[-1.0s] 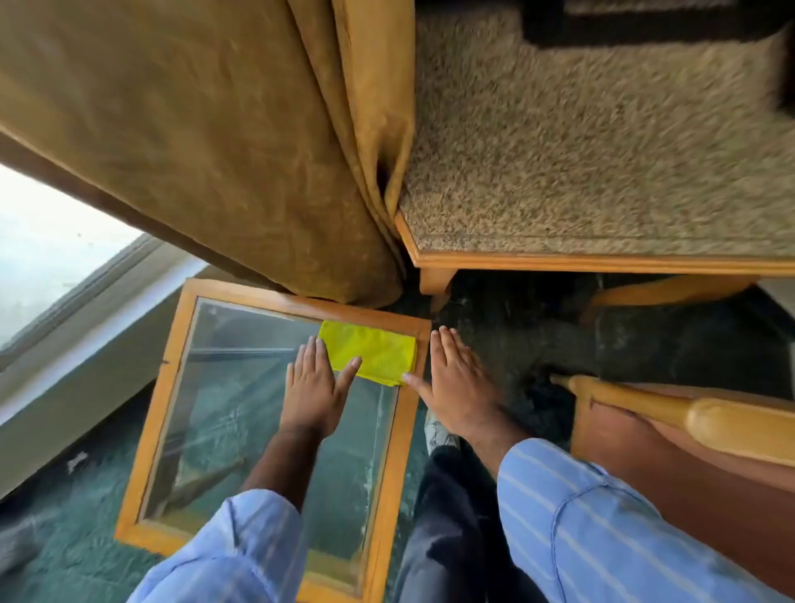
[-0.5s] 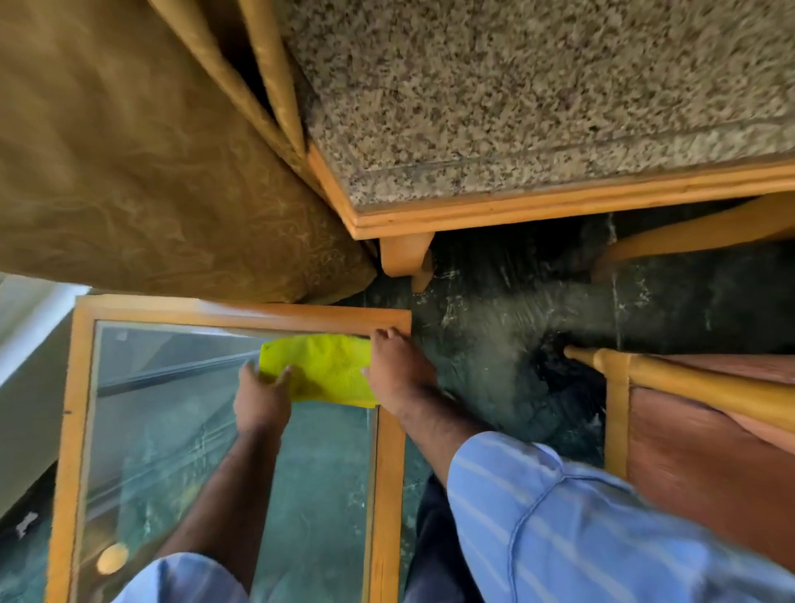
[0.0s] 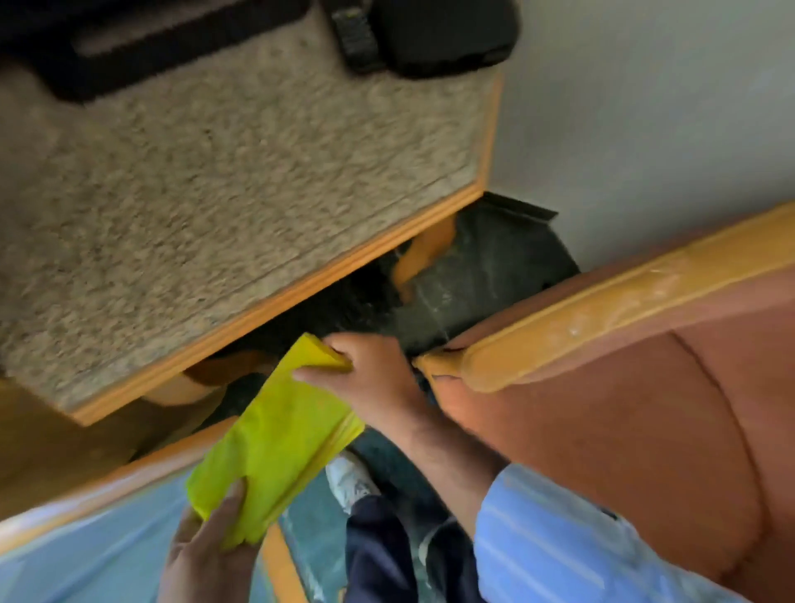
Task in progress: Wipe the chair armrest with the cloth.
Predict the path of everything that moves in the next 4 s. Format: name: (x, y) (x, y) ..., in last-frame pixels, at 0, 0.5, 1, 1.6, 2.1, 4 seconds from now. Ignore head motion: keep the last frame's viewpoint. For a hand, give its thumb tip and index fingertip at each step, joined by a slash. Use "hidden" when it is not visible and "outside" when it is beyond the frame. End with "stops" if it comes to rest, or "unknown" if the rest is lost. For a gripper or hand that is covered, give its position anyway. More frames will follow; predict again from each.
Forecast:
folded yellow cloth: (276, 438) (673, 256) (695, 271) (588, 311) (583, 313) outside
left hand: (242, 491)/(250, 451) (596, 305)/(587, 293) (609, 303)/(583, 261) (589, 357)/(608, 304) (605, 339)/(613, 284) outside
right hand: (297, 373)/(328, 380) (735, 221)/(734, 209) (741, 231)/(766, 200) (791, 203)/(790, 171) (794, 203)/(785, 177) outside

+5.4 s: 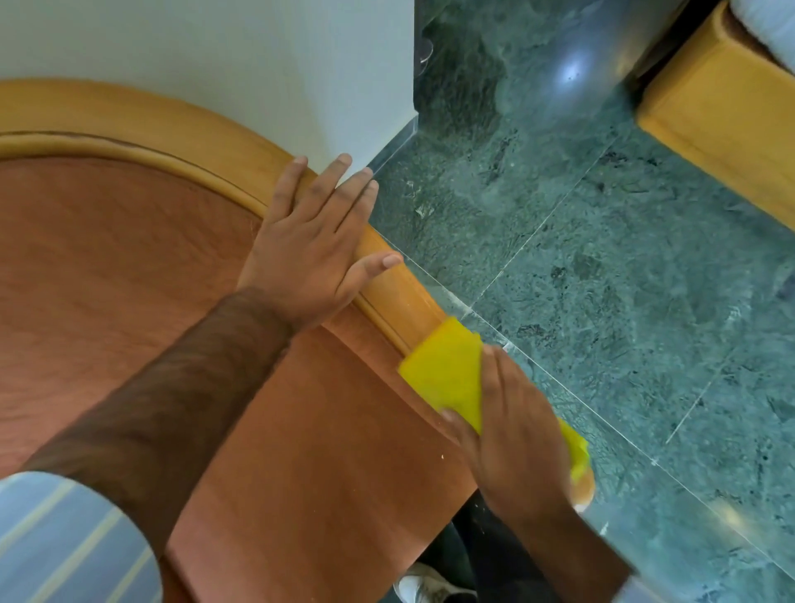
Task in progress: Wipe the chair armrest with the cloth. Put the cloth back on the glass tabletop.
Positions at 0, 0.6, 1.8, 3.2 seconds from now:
folded yellow cloth: (487, 400) (524, 438) (411, 358) outside
left hand: (391, 247)/(360, 180) (389, 242)/(363, 179) (364, 352)/(353, 344) outside
right hand: (444, 405)/(489, 347) (491, 461)/(531, 392) (471, 376)/(480, 366) outside

